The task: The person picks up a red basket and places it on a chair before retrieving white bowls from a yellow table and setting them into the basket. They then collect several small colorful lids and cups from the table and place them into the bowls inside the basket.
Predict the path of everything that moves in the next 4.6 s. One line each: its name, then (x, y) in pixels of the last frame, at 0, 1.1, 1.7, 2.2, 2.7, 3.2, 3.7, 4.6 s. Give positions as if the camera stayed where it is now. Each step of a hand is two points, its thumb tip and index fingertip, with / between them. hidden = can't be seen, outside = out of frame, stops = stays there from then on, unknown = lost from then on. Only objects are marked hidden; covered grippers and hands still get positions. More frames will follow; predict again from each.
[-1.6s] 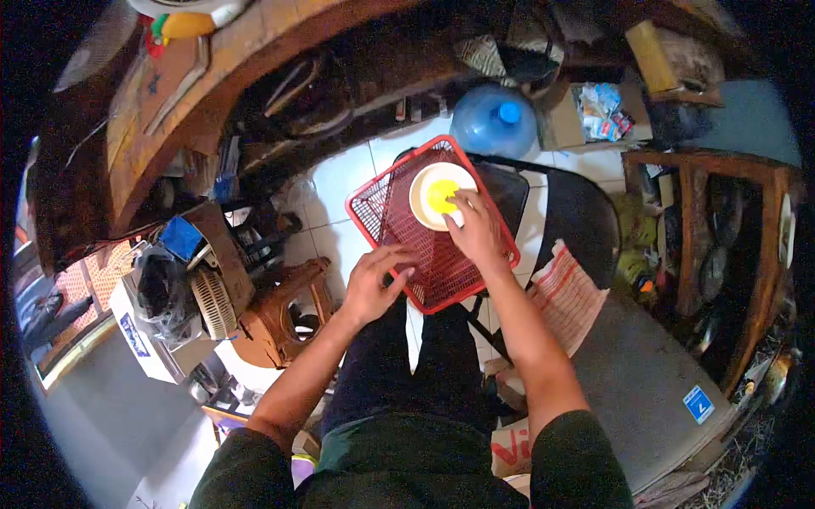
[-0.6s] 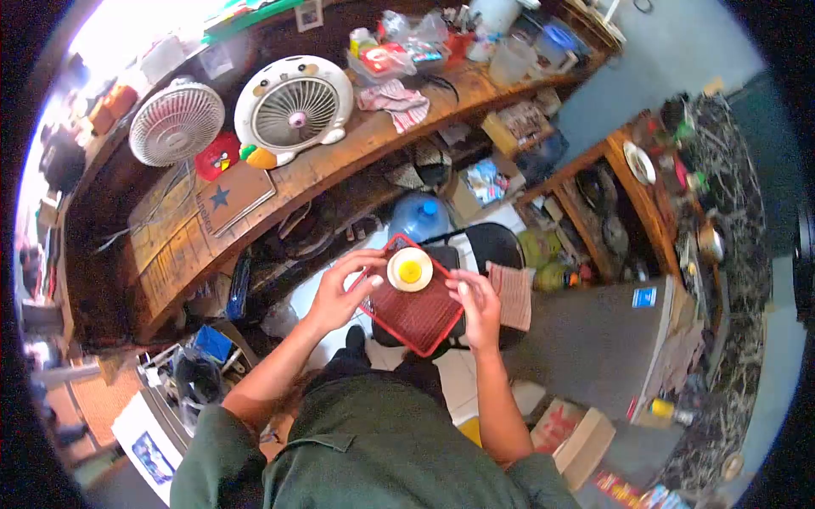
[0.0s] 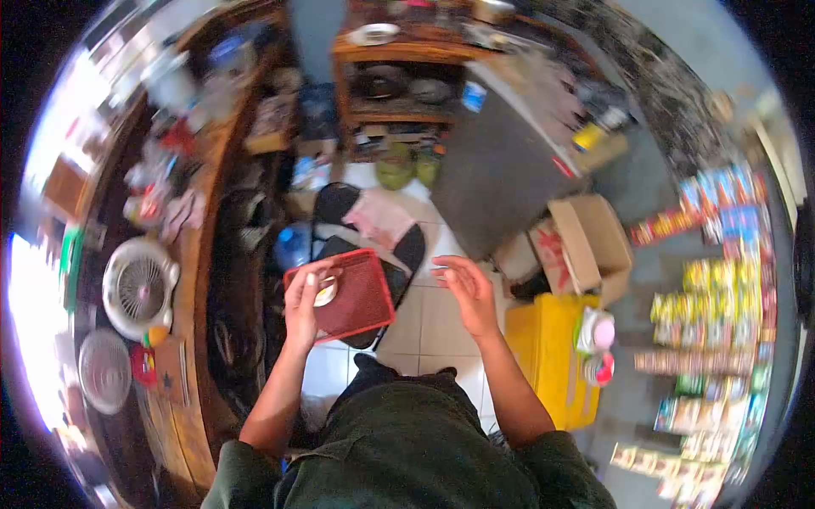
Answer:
small blue lid: hidden (598, 365) (598, 365) (598, 365) (598, 365) (599, 367) (593, 371) (590, 344)
small red lid: hidden hidden hidden (604, 371) (603, 371) (603, 386) (592, 381) (595, 351)
left hand: (309, 273)/(329, 265) (613, 348)/(613, 345) (582, 348)/(581, 345) (599, 375)/(599, 372) (595, 372)/(593, 369) (600, 376)/(600, 370) (594, 372)/(595, 370) (592, 339)/(592, 333)
right hand: (447, 274)/(441, 261) (607, 379)/(605, 373) (584, 372)/(581, 370) (596, 377)/(600, 375) (600, 376)/(601, 376) (600, 392)/(599, 391) (591, 388)/(588, 383) (596, 357)/(591, 349)

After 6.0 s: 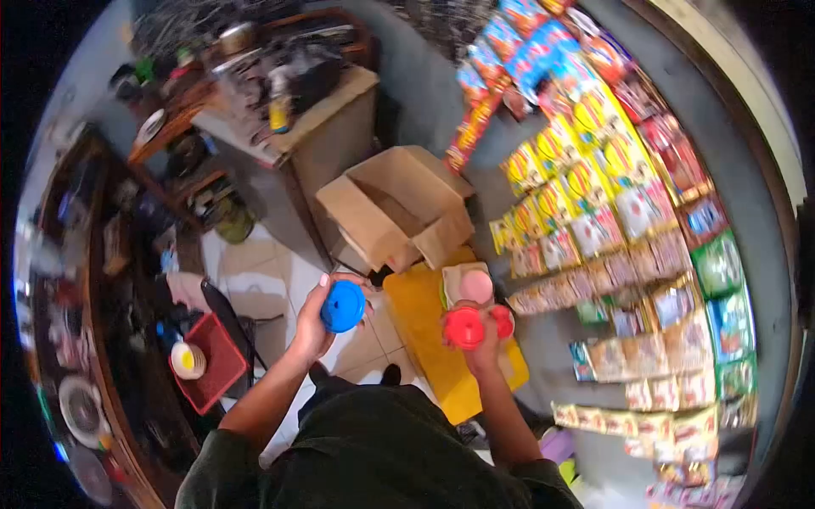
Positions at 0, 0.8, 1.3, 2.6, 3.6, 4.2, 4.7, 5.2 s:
small blue lid: (343, 307) (180, 436) (161, 429) (146, 406) (139, 459) (122, 399) (165, 370) (185, 358)
small red lid: (465, 327) (208, 370) (174, 371) (136, 335) (126, 386) (115, 350) (155, 333) (167, 333)
left hand: (322, 272)/(360, 284) (155, 435)/(174, 424) (140, 426)/(153, 417) (131, 410)/(140, 398) (131, 472)/(128, 449) (110, 408)/(116, 395) (166, 363)/(159, 372) (187, 358)/(180, 359)
right hand: (484, 309)/(457, 308) (190, 354)/(193, 369) (155, 357)/(163, 372) (120, 325)/(130, 347) (111, 378)/(117, 391) (102, 345)/(107, 349) (144, 333)/(148, 333) (157, 337)/(160, 332)

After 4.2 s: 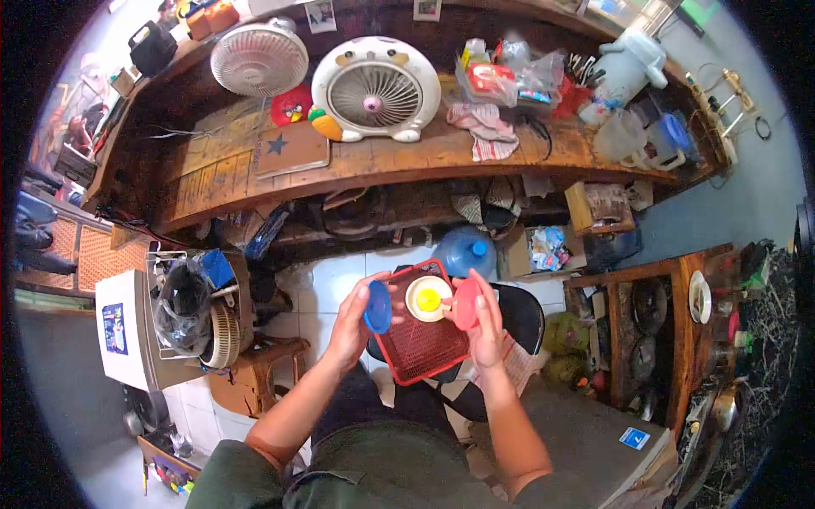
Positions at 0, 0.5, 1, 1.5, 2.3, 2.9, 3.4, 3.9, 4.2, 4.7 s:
small blue lid: (377, 307) (422, 293) (433, 298) (432, 295) hidden hidden hidden hidden hidden hidden
small red lid: (466, 304) (473, 306) (468, 312) (450, 304) (426, 300) (430, 303) (430, 303) (430, 303) (430, 303) hidden
left hand: (359, 282)/(387, 273) (429, 307)/(421, 282) (431, 308)/(433, 294) (426, 301)/(430, 290) (385, 348)/(386, 339) (310, 376)/(312, 358) (287, 419)/(317, 388) outside/(504, 495) outside/(538, 503) outside
right hand: (482, 296)/(474, 271) (478, 296)/(477, 288) (468, 303)/(473, 296) (443, 303)/(454, 288) (426, 311)/(418, 293) (418, 383)/(430, 363) (482, 499)/(496, 470) outside outside outside

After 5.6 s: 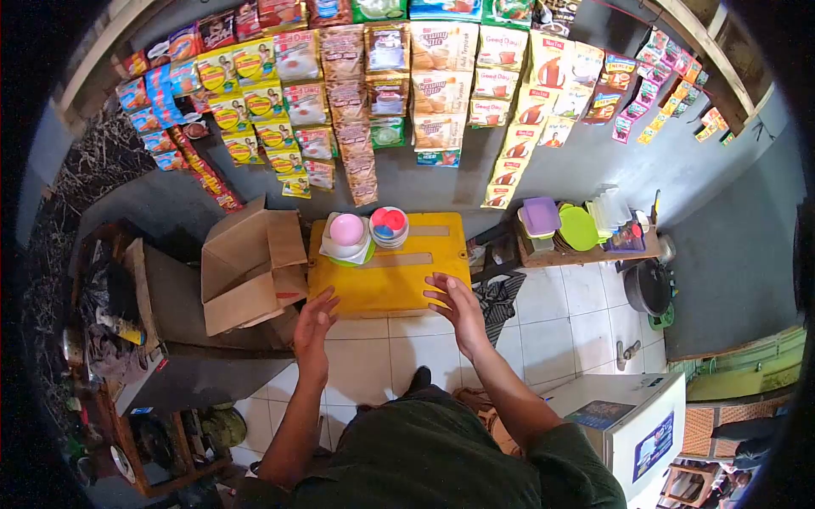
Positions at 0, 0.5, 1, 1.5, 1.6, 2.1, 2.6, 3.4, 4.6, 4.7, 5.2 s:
small red lid: hidden hidden (382, 214) (382, 214) (383, 213) (401, 235) (414, 264) (430, 269) (236, 447) (236, 462) (215, 449)
small red lid: hidden hidden hidden hidden hidden (389, 206) (389, 206) (375, 221) outside outside outside
left hand: (322, 311)/(327, 294) (351, 277)/(354, 270) (377, 234)/(378, 232) (393, 234)/(398, 218) (391, 233)/(395, 219) (391, 238)/(394, 232) (391, 225)/(391, 220) (367, 224)/(366, 217) outside/(235, 508) outside outside
right hand: (452, 281)/(435, 276) (453, 263)/(441, 260) (428, 249)/(422, 251) (427, 268)/(423, 270) (427, 266)/(424, 269) (411, 260)/(415, 259) (415, 262)/(415, 264) (434, 267)/(437, 269) (230, 459)/(215, 452) (231, 474)/(218, 468) (209, 459)/(201, 464)

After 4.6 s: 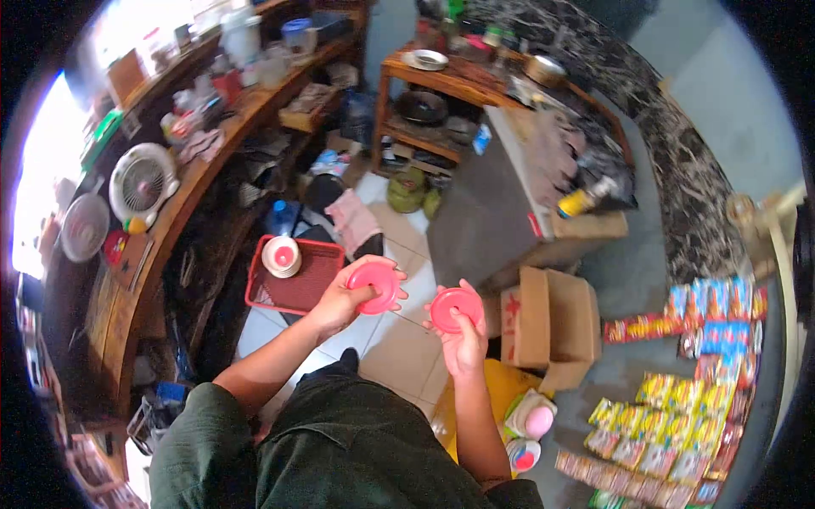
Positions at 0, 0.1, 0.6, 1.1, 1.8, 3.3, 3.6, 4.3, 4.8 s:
small red lid: (456, 310) (440, 298) (461, 279) (447, 263) (304, 289) (300, 255) (297, 260) (307, 239) (311, 226)
small red lid: (373, 288) (348, 279) (375, 270) (377, 291) (205, 370) (253, 272) (256, 272) (272, 252) (282, 250)
left hand: (380, 293)/(394, 266) (355, 285)/(368, 257) (376, 269)/(383, 246) (339, 277)/(375, 264) (186, 368)/(208, 337) (240, 282)/(258, 270) (245, 282)/(263, 272) (283, 250)/(271, 255) (291, 257)/(277, 249)
right hand: (455, 311)/(462, 282) (438, 297)/(442, 269) (462, 274)/(453, 247) (467, 240)/(435, 240) (295, 268)/(275, 280) (283, 238)/(287, 244) (280, 242)/(286, 245) (296, 218)/(292, 226) (299, 206)/(298, 209)

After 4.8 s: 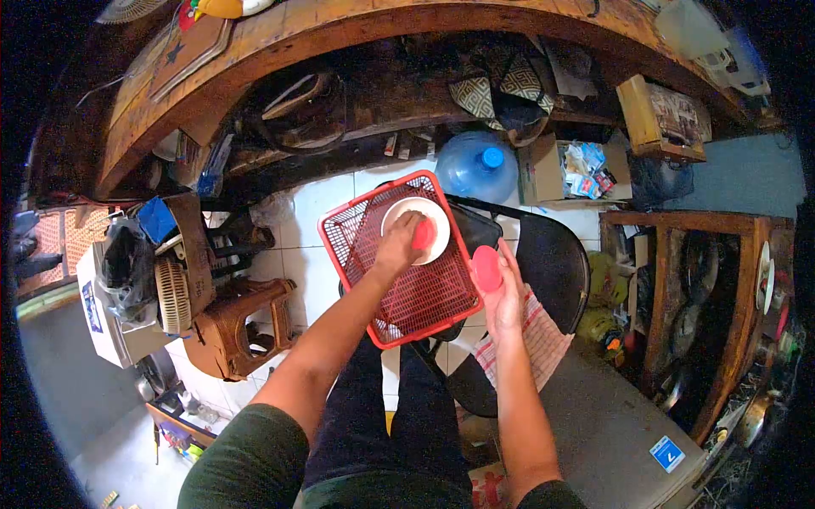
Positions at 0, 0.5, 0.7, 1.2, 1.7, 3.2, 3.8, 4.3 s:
small red lid: (486, 268) (460, 242) (413, 234) (409, 233) (416, 234) (416, 234) (416, 234) hidden
left hand: (422, 248)/(420, 217) (402, 260)/(399, 231) (360, 316)/(356, 295) (337, 341)/(332, 322) (208, 374)/(214, 350) outside outside outside
right hand: (506, 258)/(501, 240) (443, 246)/(461, 218) (411, 246)/(413, 215) (394, 258)/(393, 221) (447, 398)/(487, 342) outside outside outside

